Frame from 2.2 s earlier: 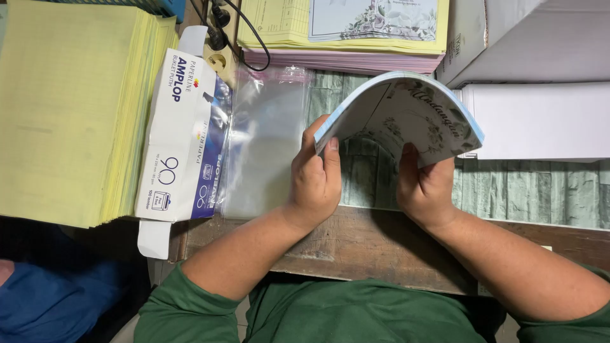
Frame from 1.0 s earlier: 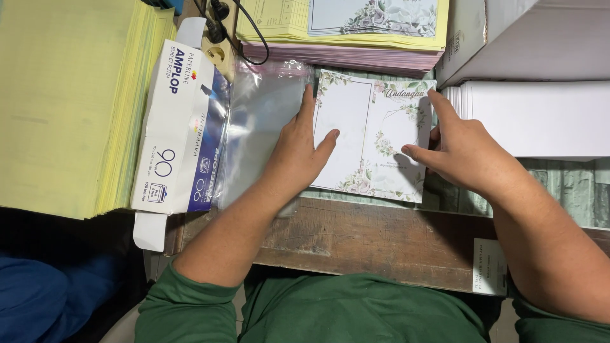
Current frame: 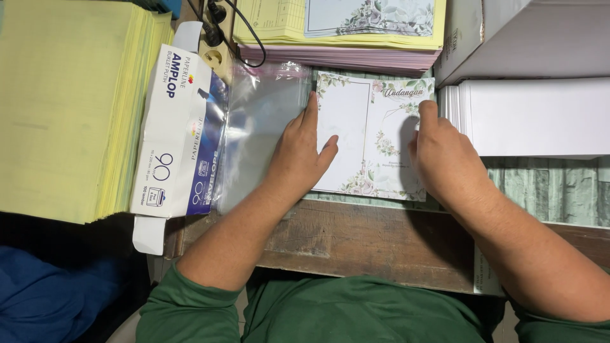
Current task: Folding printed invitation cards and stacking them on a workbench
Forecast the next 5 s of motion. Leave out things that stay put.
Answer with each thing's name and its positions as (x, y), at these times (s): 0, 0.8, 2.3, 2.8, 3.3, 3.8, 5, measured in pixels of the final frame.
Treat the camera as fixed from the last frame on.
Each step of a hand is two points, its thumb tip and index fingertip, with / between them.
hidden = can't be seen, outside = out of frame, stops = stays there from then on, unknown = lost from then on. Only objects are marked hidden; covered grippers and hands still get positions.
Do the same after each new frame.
stack of floral invitation cards: (371, 136) (370, 138) (357, 140) stops
floral invitation card: hidden hidden hidden (464, 135) (457, 140) (439, 149) (261, 63)
clear plastic sleeve: hidden hidden hidden (445, 138) (438, 143) (427, 146) (347, 138)
left hand: (333, 139)/(314, 96) (336, 140)/(314, 101) (377, 194)/(374, 128) (351, 149)/(350, 114) (348, 138)/(330, 134) (359, 154)/(362, 148) (193, 125)/(165, 114)
right hand: (420, 138)/(424, 116) (406, 135)/(423, 134) unknown

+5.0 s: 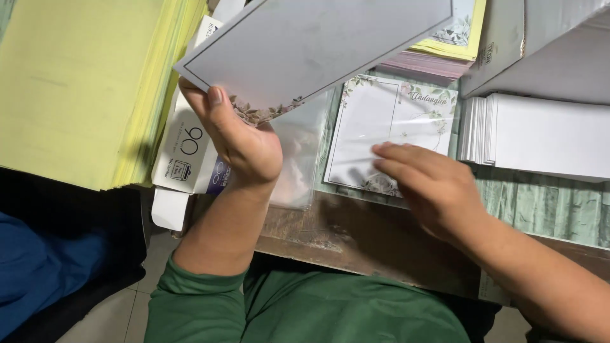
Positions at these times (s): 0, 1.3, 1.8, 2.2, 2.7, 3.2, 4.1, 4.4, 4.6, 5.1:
floral invitation card: (310, 48) (329, 70) (373, 86) (366, 90) (363, 112) (364, 104) (364, 121) (399, 126) (398, 132) (394, 138)
clear plastic sleeve: (386, 133) (298, 147) (298, 80) hidden hidden hidden hidden hidden hidden hidden
left hand: (230, 102)/(206, 86) (217, 122)/(182, 88) (275, 120)/(272, 106) (297, 86)/(303, 88) (317, 88)/(323, 80) (380, 140)/(357, 87) (361, 128)/(354, 89) (364, 129)/(351, 78) (343, 117)/(327, 65) (370, 150)/(383, 124)
right hand: (390, 177)/(379, 165) (290, 177)/(292, 186) (281, 186)/(282, 172) (343, 198)/(343, 179) (378, 173)/(389, 80) (372, 160)/(369, 95) (359, 202)/(359, 127) (390, 178)/(373, 137) (395, 177)/(380, 137) (380, 206)/(371, 150)

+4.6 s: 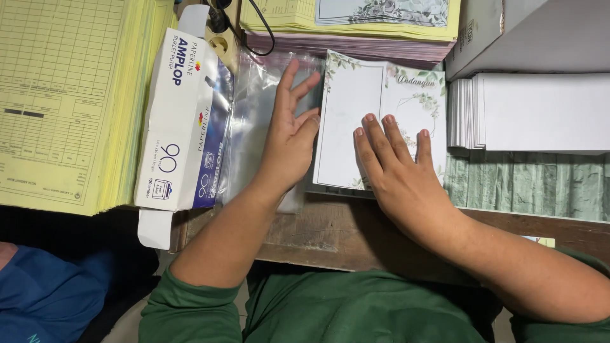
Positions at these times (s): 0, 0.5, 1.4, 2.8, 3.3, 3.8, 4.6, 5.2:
stack of floral invitation cards: (376, 143) (376, 143) (376, 143) (379, 132) (374, 152) (382, 134) (410, 123) (410, 115)
left hand: (319, 115)/(296, 63) (351, 145)/(361, 118) (363, 193)/(376, 151) (365, 205)/(377, 163) (359, 139)/(320, 75) (338, 131)/(341, 128) (346, 136)/(340, 124) (349, 146)/(349, 109)
right hand: (381, 170)/(361, 131) (370, 200)/(355, 144) (374, 103)/(370, 68) (377, 110)/(376, 78) (402, 123)/(399, 98) (470, 132)/(490, 77) (426, 139)/(451, 116) (424, 152)/(453, 116)

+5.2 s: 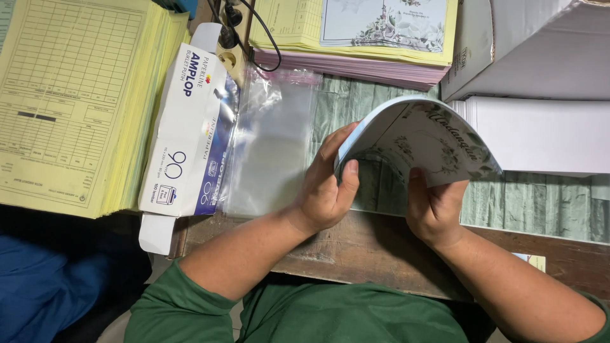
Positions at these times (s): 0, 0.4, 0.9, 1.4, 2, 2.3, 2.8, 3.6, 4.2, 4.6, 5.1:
stack of floral invitation cards: (405, 138) (405, 133) (410, 134) (399, 136) (398, 133) (414, 138) (413, 132) (415, 123) (378, 147) stops
left hand: (348, 162)/(349, 128) (336, 154)/(340, 127) (348, 152)/(350, 131) (341, 151)/(337, 129) (343, 148)/(340, 133) (348, 155)/(352, 135) (352, 160)/(356, 136) (347, 152)/(343, 126) (341, 146)/(318, 101) (346, 148)/(328, 109) (350, 156)/(335, 119)
right hand: (419, 170)/(446, 138) (418, 163)/(437, 130) (426, 160)/(451, 131) (422, 159)/(443, 132) (421, 158)/(442, 130) (420, 156)/(445, 133) (416, 163)/(442, 140) (436, 160)/(466, 122) (410, 169)/(442, 113) (409, 171)/(442, 112) (404, 174)/(434, 118)

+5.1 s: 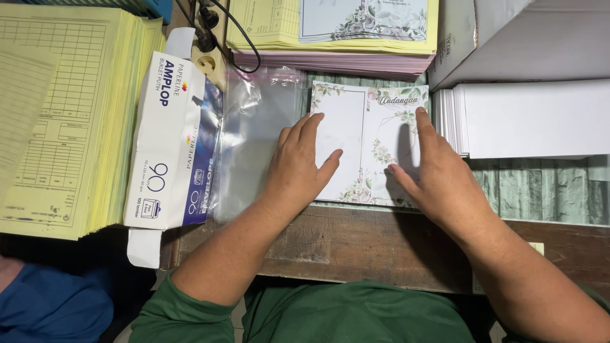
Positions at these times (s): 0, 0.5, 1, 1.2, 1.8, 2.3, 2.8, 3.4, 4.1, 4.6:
floral invitation card: hidden hidden hidden hidden hidden hidden hidden outside outside (584, 167)
left hand: (337, 153)/(319, 116) (341, 160)/(318, 115) (352, 175)/(337, 127) (362, 206)/(365, 162) (354, 204)/(364, 168) (355, 205)/(362, 170) (354, 205)/(359, 174) (367, 207)/(356, 182) (365, 185)/(368, 157) (356, 166)/(361, 155)
right hand: (393, 169)/(420, 109) (384, 173)/(418, 117) (386, 169)/(418, 117) (384, 141)/(392, 104) (367, 110)/(359, 86) (363, 116)/(358, 90) (379, 137)/(366, 125) (381, 135)/(375, 131) outside unknown

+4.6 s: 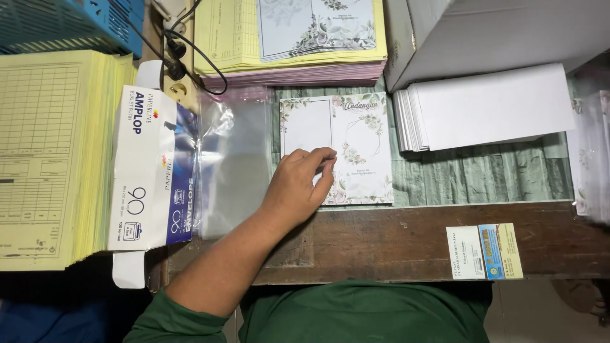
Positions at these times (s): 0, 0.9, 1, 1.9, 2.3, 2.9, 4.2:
floral invitation card: (539, 146) (404, 139) (408, 138) (402, 143) (402, 142) (272, 89) (162, 103)
clear plastic sleeve: hidden (394, 143) (397, 142) (380, 145) (384, 146) (425, 101) (240, 165)
left hand: (330, 169)/(335, 158) (293, 139)/(305, 128) (288, 137)/(302, 125) (306, 150)/(276, 154) (321, 156)/(313, 149) (203, 130)/(209, 125) (102, 180)/(101, 174)

